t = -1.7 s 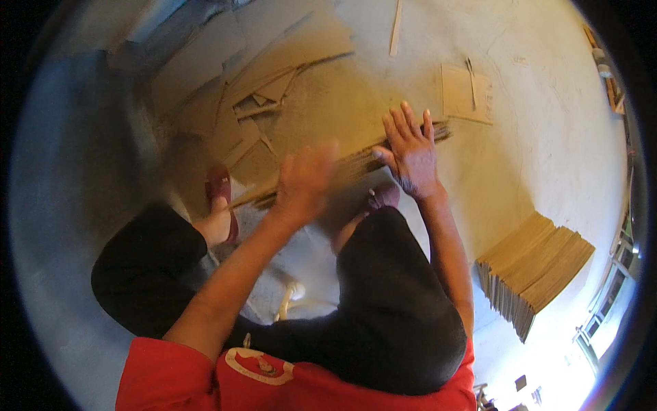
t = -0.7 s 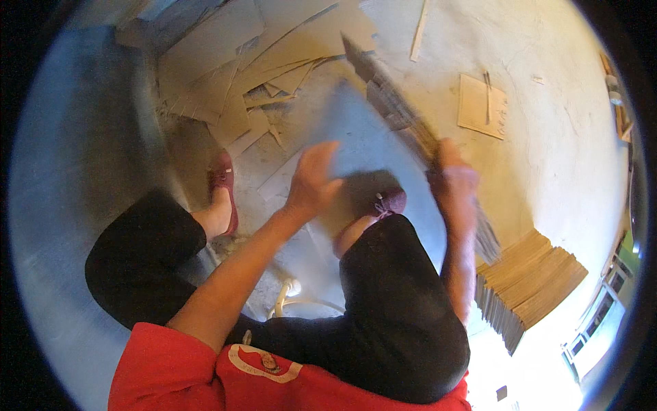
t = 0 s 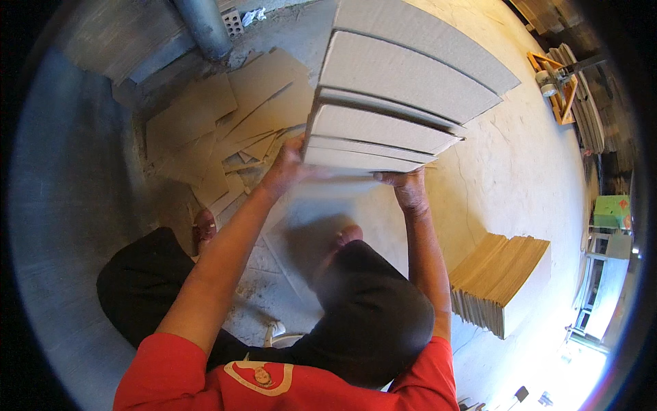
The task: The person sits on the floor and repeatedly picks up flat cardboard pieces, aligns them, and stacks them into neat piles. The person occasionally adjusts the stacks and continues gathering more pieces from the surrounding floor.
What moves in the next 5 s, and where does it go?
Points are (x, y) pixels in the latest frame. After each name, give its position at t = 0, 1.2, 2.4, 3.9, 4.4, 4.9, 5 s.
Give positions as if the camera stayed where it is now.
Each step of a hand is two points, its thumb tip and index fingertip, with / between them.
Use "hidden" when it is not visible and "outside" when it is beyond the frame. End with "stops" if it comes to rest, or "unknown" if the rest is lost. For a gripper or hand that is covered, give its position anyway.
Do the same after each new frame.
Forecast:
bundle of cardboard sheets: (390, 108) (336, 163) (307, 191) (334, 168) (403, 179) (374, 189) (393, 190)
left hand: (330, 173)/(332, 139) (319, 185)/(310, 155) (296, 192)/(304, 175) (308, 193)/(299, 154) (318, 182)/(311, 161) (315, 211)/(313, 199) (311, 211)/(309, 198)
right hand: (379, 173)/(387, 148) (345, 194)/(356, 130) (376, 177)/(387, 162) (349, 217)/(359, 196) (414, 210)/(430, 178) (389, 216)/(407, 187) (406, 215)/(429, 190)

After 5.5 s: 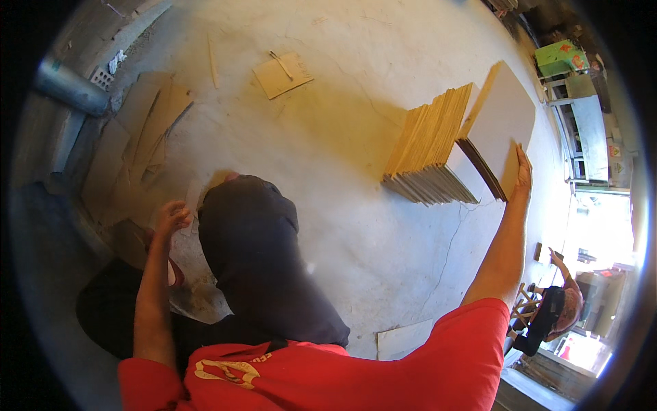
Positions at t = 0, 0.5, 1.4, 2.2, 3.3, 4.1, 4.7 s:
bundle of cardboard sheets: (497, 128) (483, 140) (493, 142) hidden hidden hidden hidden
large bunch of cardboard sheets: (142, 134) (142, 134) (142, 134) (142, 134) (126, 152) (161, 170) (156, 157)
left hand: (186, 208)/(183, 203) (175, 234)/(172, 228) (155, 218)/(154, 201) (103, 212)/(97, 200) (121, 193)/(110, 179) (137, 177)/(120, 154) (133, 180)/(123, 173)
right hand: (519, 144)/(512, 142) (503, 156)/(497, 157) (525, 156)/(528, 155) (195, 119)/(198, 116) (149, 129)/(154, 130) (229, 160)/(220, 160) (201, 154)/(194, 153)

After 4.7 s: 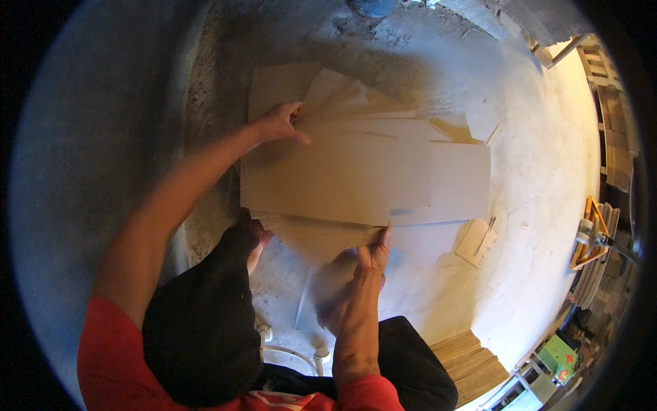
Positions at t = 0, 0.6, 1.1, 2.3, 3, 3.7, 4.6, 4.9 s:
large bunch of cardboard sheets: (359, 170) (365, 171) (376, 124) (335, 168) (328, 172) (320, 181) (317, 182) (306, 180)
left hand: (308, 143)/(298, 100) (306, 158)/(314, 114) (283, 126)/(301, 74) (275, 183)/(317, 117) (269, 166)/(307, 132) (279, 176)/(307, 160) (276, 197)/(319, 154) (275, 195)/(318, 152)
right hand: (390, 232)/(385, 218) (376, 221)/(372, 205) (333, 187)/(334, 178) (331, 163)/(332, 138) (473, 231)/(457, 207) (448, 211)/(447, 192) (437, 225)/(425, 202) (427, 223)/(423, 200)

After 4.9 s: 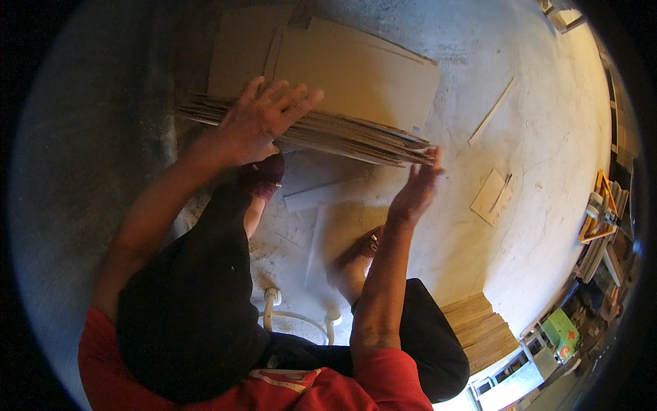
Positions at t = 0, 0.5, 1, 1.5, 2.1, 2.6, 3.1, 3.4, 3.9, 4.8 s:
large bunch of cardboard sheets: (308, 129) (291, 141) (294, 144) (295, 140) (286, 155) (310, 134) (376, 87) (382, 89) (388, 93) (389, 95)
thin bunch of cardboard sheets: (354, 75) (354, 75) (339, 73) (326, 79) (302, 81) hidden hidden hidden hidden hidden
single cardboard sheet: (242, 51) (242, 51) (242, 51) (242, 51) (242, 51) (242, 51) (242, 51) (206, 69) (235, 70) (226, 73)
left hand: (273, 145)/(318, 92) (274, 141)/(294, 122) (288, 143)/(293, 132) (290, 141)/(293, 132) (289, 162)/(294, 151) (319, 142)/(338, 125) (200, 79)/(190, 73) (202, 87)/(191, 79) (231, 109)/(213, 94) (234, 86)/(224, 76)
right hand: (444, 172)/(438, 148) (451, 145)/(444, 139) (399, 48)/(415, 48) (386, 64)/(401, 64) (387, 102)/(377, 86) (355, 165)/(346, 120) (406, 146)/(424, 97) (416, 143)/(438, 92) (415, 144)/(441, 100) (409, 148)/(440, 102)

